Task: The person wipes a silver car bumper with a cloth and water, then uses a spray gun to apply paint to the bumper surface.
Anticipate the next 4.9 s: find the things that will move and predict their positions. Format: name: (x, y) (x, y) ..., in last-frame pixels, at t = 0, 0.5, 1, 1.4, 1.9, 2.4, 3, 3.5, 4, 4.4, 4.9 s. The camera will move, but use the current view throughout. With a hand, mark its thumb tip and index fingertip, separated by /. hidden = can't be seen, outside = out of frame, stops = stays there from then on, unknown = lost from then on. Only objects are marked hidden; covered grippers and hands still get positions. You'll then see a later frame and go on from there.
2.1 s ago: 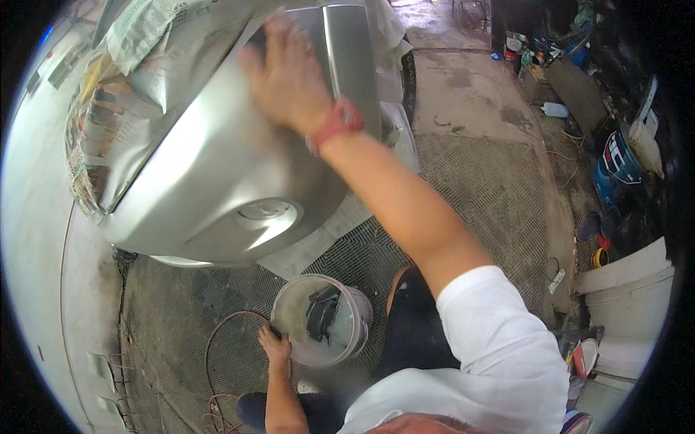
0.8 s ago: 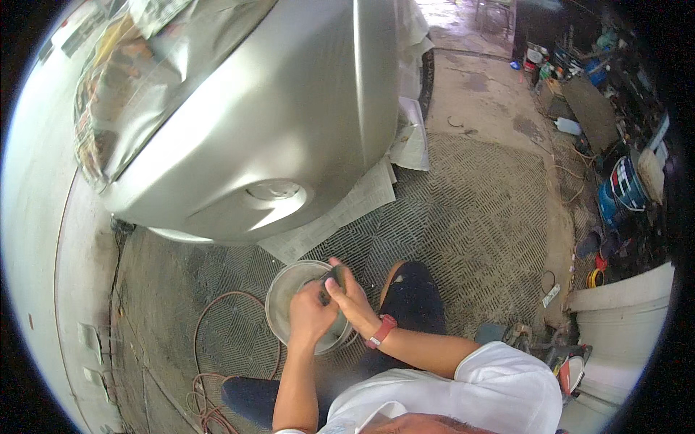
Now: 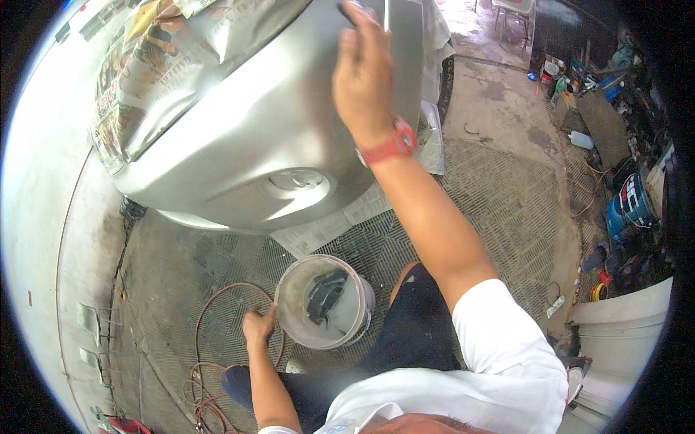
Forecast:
dark blue-gray cloth: (350, 11) (302, 45) outside (352, 25) (379, 112) (413, 90) (356, 103) (361, 187) (339, 126) (337, 156) (351, 196)
left hand: (274, 305)/(261, 310) (289, 320)/(279, 321) (293, 319)/(284, 319) (289, 322)/(277, 324) (284, 325)/(274, 324) (282, 326)/(271, 327) (278, 322)/(269, 323) (278, 323)/(266, 325) (281, 323)/(272, 324) (283, 319)/(274, 321) (287, 313)/(281, 313)
right hand: (338, 37)/(348, 9) (270, 66)/(301, 17) (322, 11)/outside (331, 34)/(364, 23) (370, 116)/(390, 87) (402, 94)/(421, 81) (346, 112)/(369, 81) (369, 179)/(371, 178) (334, 124)/(359, 93) (301, 191)/(334, 147) (351, 198)/(371, 171)

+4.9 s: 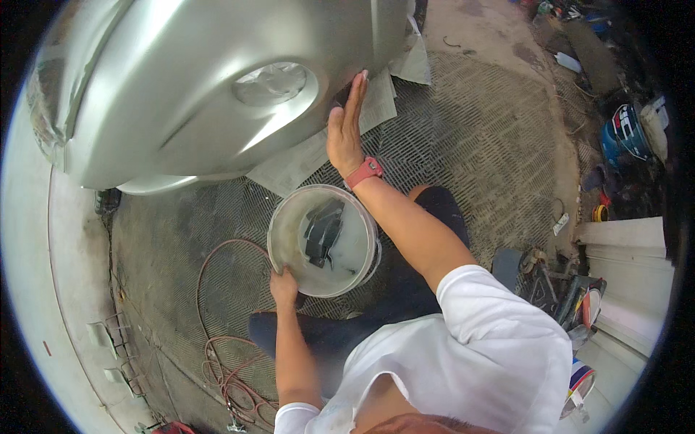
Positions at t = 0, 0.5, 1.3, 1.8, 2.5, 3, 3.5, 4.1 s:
dark blue-gray cloth: (339, 105) (368, 51) (346, 54) (278, 145) (244, 143) (342, 64) (215, 109) outside
right hand: (340, 106)/(358, 74) (380, 39)/(397, 26) (323, 68)/(370, 37) (271, 168)/(276, 121) (262, 158)/(226, 131) (377, 75)/(319, 54) (242, 107)/(186, 94) outside

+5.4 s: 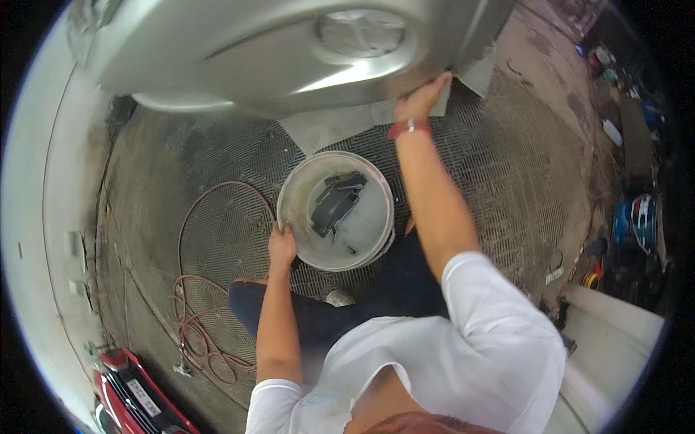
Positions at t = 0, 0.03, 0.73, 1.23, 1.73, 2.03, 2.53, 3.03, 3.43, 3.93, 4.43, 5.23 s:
dark blue-gray cloth: hidden hidden (275, 99) (215, 69) outside outside (245, 242) (271, 182) outside hidden hidden hidden
left hand: (285, 222)/(277, 222) (286, 222)/(279, 222) (297, 216)/(292, 221) (299, 214)/(293, 219) (301, 216)/(295, 219) (297, 218)/(291, 222) (226, 225)/(226, 209) (264, 195)/(260, 171) (312, 205)/(296, 194) (305, 214)/(293, 207) stops
right hand: (452, 69)/(433, 60) (442, 76)/(421, 66) (271, 109)/(296, 75) (240, 93)/(201, 77) outside outside (322, 186)/(291, 155) (286, 155)/(263, 144) (152, 44)/(131, 23) unknown

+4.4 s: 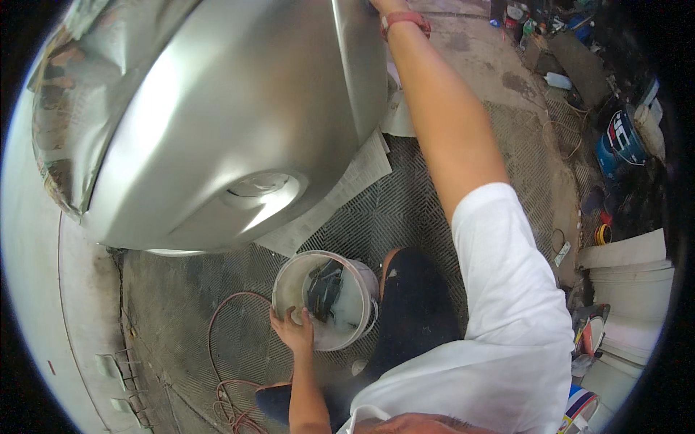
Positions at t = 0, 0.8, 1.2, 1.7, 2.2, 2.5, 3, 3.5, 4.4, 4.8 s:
dark blue-gray cloth: hidden hidden (350, 125) (349, 161) (340, 147) (332, 134) (260, 299) (352, 171) (256, 212) (331, 132)
left hand: (304, 313)/(290, 310) (305, 311)/(291, 309) (303, 313)/(289, 311) (305, 312)/(291, 311) (303, 310)/(290, 308) (296, 310)/(282, 305) (238, 296)/(249, 277) (321, 196)/(332, 165) (283, 210)/(264, 201) (350, 161)/(356, 132)
right hand: outside (336, 14)/outside (328, 144)/(339, 113) (355, 157)/(365, 142) (255, 84)/(247, 25) (308, 174)/(323, 130) (277, 300)/(268, 274) (332, 297)/(332, 283) (334, 297)/(334, 286) (335, 299)/(330, 278)

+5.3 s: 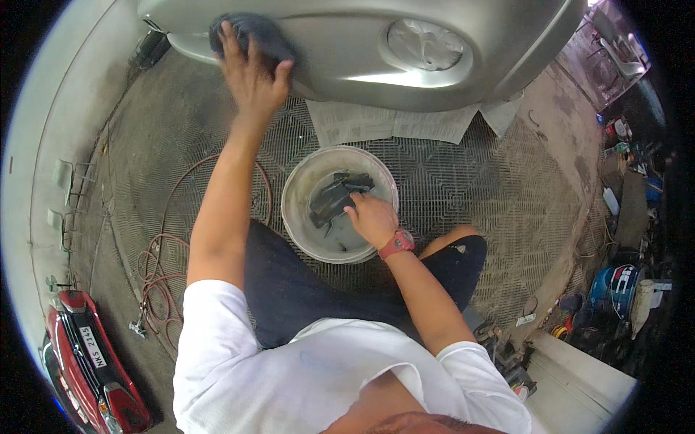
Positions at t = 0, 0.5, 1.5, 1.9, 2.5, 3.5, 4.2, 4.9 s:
dark blue-gray cloth: (252, 41) (252, 20) (178, 20) outside (173, 3) (202, 47) (277, 59) (340, 95)
left hand: (310, 70)/(293, 36) (299, 45)/(292, 17) (209, 11)/(183, 3) outside (157, 6)/(145, 4) (212, 50)/(209, 41) (294, 69)/(279, 55) (333, 89)/(328, 96)
right hand: (348, 210)/(354, 198) (345, 209)/(351, 199) (347, 209)/(353, 198) (359, 210)/(365, 201) (359, 212)/(370, 205) (366, 208)/(380, 208) (372, 207)/(382, 204) (375, 211)/(383, 207)

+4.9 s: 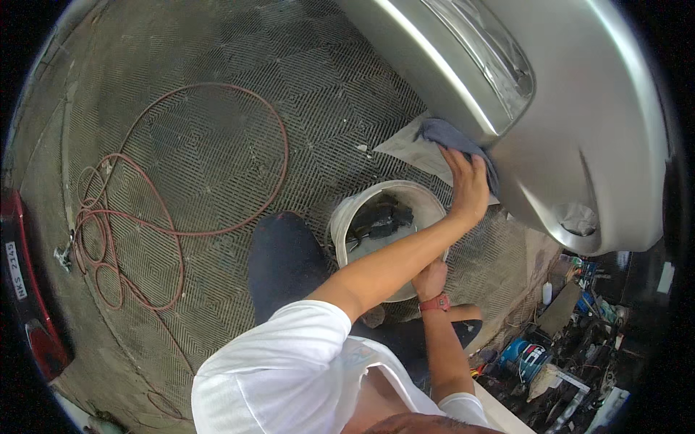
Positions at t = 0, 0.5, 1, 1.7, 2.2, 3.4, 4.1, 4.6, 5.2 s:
dark blue-gray cloth: (458, 146) (468, 156) (476, 165) (461, 127) (405, 246) (367, 285) (257, 415) (241, 422) outside
white plastic bucket: (389, 239) (389, 239) (389, 239) (389, 239) (389, 239) (391, 243) (247, 386) (220, 422) outside
left hand: (463, 141)/(437, 129) (341, 5)/(359, 11) (473, 157)/(456, 157) (484, 155)/(463, 120) (400, 245)/(398, 220) (382, 286)/(384, 270) (291, 422)/(287, 414) outside/(247, 433) (222, 433)/(237, 427)
right hand: (410, 253)/(417, 252) (408, 251)/(415, 252) (406, 252)/(413, 244) (420, 244)/(426, 239) (437, 260)/(423, 246) (379, 316)/(388, 297) (302, 421)/(292, 405) outside/(249, 419) (232, 398)/(231, 370)

